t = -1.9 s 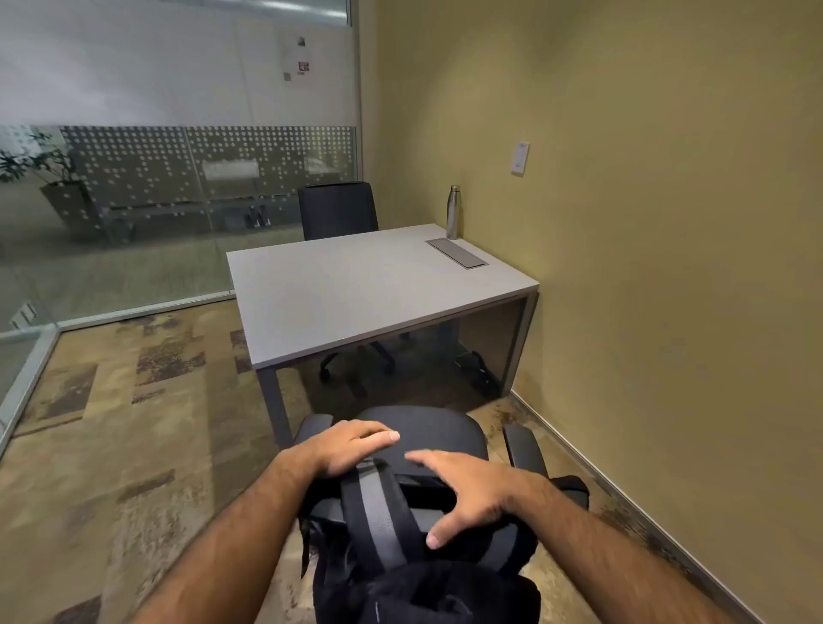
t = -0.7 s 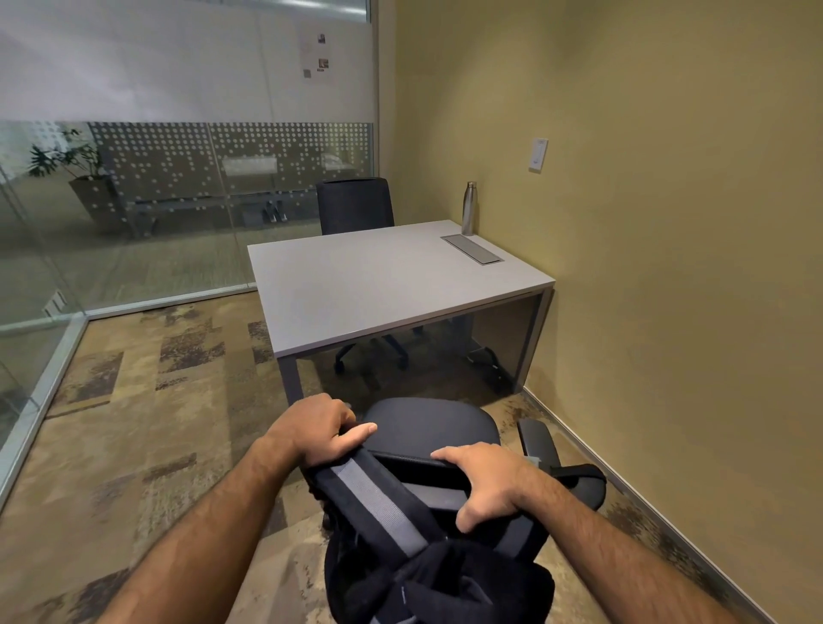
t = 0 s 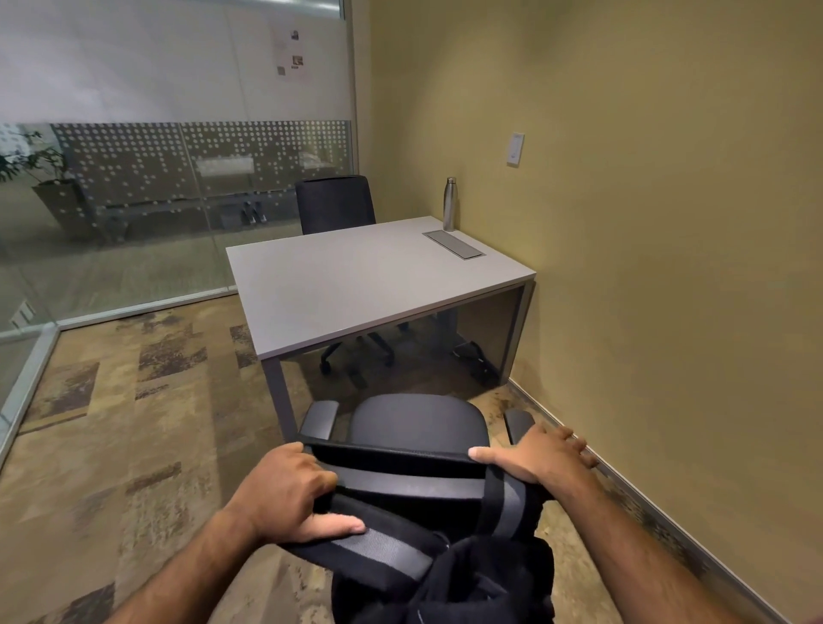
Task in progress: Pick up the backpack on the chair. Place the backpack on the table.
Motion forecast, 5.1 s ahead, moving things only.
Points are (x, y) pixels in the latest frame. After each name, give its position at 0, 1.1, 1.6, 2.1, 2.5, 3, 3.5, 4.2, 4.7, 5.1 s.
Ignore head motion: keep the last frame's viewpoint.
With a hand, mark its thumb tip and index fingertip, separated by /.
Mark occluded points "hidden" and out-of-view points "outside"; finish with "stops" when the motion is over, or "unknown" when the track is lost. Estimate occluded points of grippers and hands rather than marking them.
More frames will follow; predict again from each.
black backpack with gray-striped straps: (457, 585) (577, 587) (665, 580) (760, 492) (791, 469) (796, 470) (756, 433) (776, 391) (776, 343) (717, 275)
left hand: (364, 520)/(308, 502) (560, 585)/(497, 524) (673, 599)/(636, 580) (780, 373)/(768, 383) outside outside outside/(791, 304) (761, 319)/(744, 295) (737, 299)/(711, 285) (683, 241)/(658, 231)
right hand: (471, 449)/(539, 433) (581, 461)/(589, 466) (636, 446)/(656, 449) (745, 367)/(775, 377) (808, 299)/(813, 326) outside outside outside (810, 312)/outside (737, 247)/(755, 227)

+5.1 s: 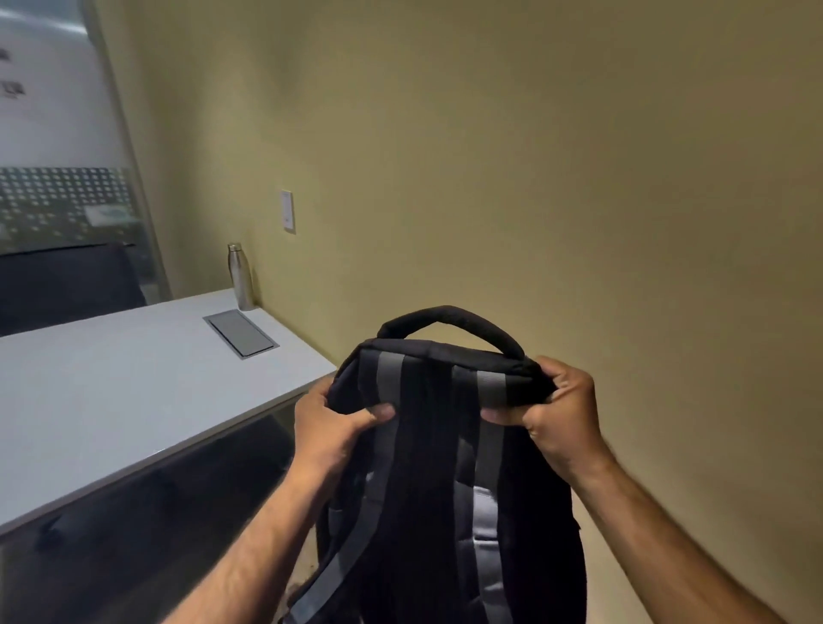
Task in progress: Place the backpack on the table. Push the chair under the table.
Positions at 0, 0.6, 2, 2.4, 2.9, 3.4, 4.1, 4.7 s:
black backpack with gray-striped straps: (444, 495) (317, 335) (268, 286) (267, 299) (271, 293) (274, 304) stops
left hand: (392, 412)/(366, 382) (276, 270)/(252, 258) (255, 236)/(251, 223) (263, 248)/(258, 234) (265, 245)/(260, 230) (268, 250)/(251, 235) (256, 329)/(226, 305) (193, 431)/(151, 383)
right hand: (479, 421)/(498, 386) (336, 271)/(346, 250) (270, 244)/(277, 234) (273, 255)/(281, 246) (274, 250)/(303, 232) (280, 257)/(301, 232) (285, 325)/(304, 293) (240, 412)/(273, 355)

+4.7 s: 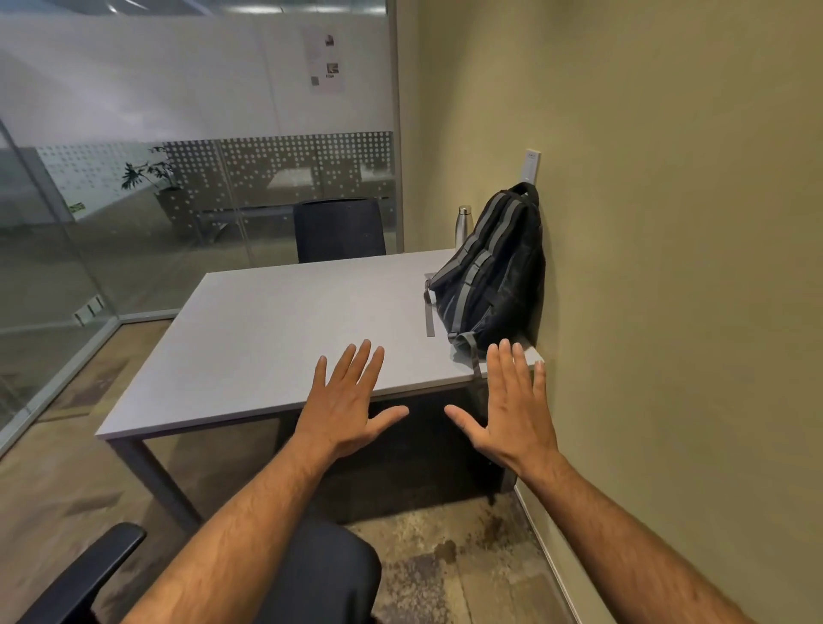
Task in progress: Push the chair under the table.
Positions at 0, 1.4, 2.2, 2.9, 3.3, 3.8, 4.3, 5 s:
black office chair with armrests: (302, 585) outside outside outside outside outside outside (249, 516)
left hand: (402, 411)/(377, 348) outside outside outside outside outside outside/(148, 579) (209, 458)/(197, 406)
right hand: (447, 406)/(489, 349) outside outside outside outside outside outside/(340, 540) (292, 463)/(341, 382)

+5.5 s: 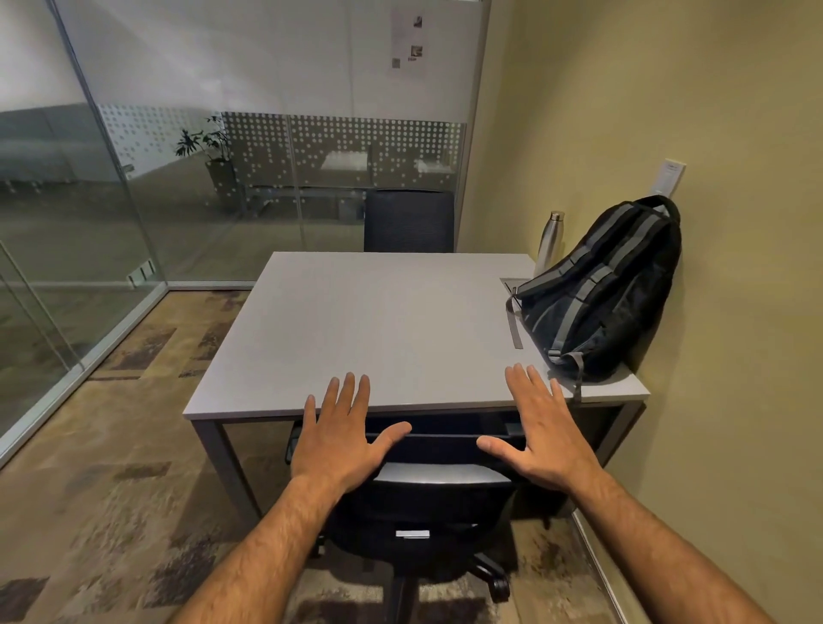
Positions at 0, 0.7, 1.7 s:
black office chair with armrests: (418, 495) (443, 425) (433, 399)
left hand: (405, 424)/(362, 373) (416, 359)/(373, 329) (406, 337)/(371, 314)
right hand: (480, 436)/(507, 365) (477, 366)/(494, 317) (468, 345)/(485, 307)

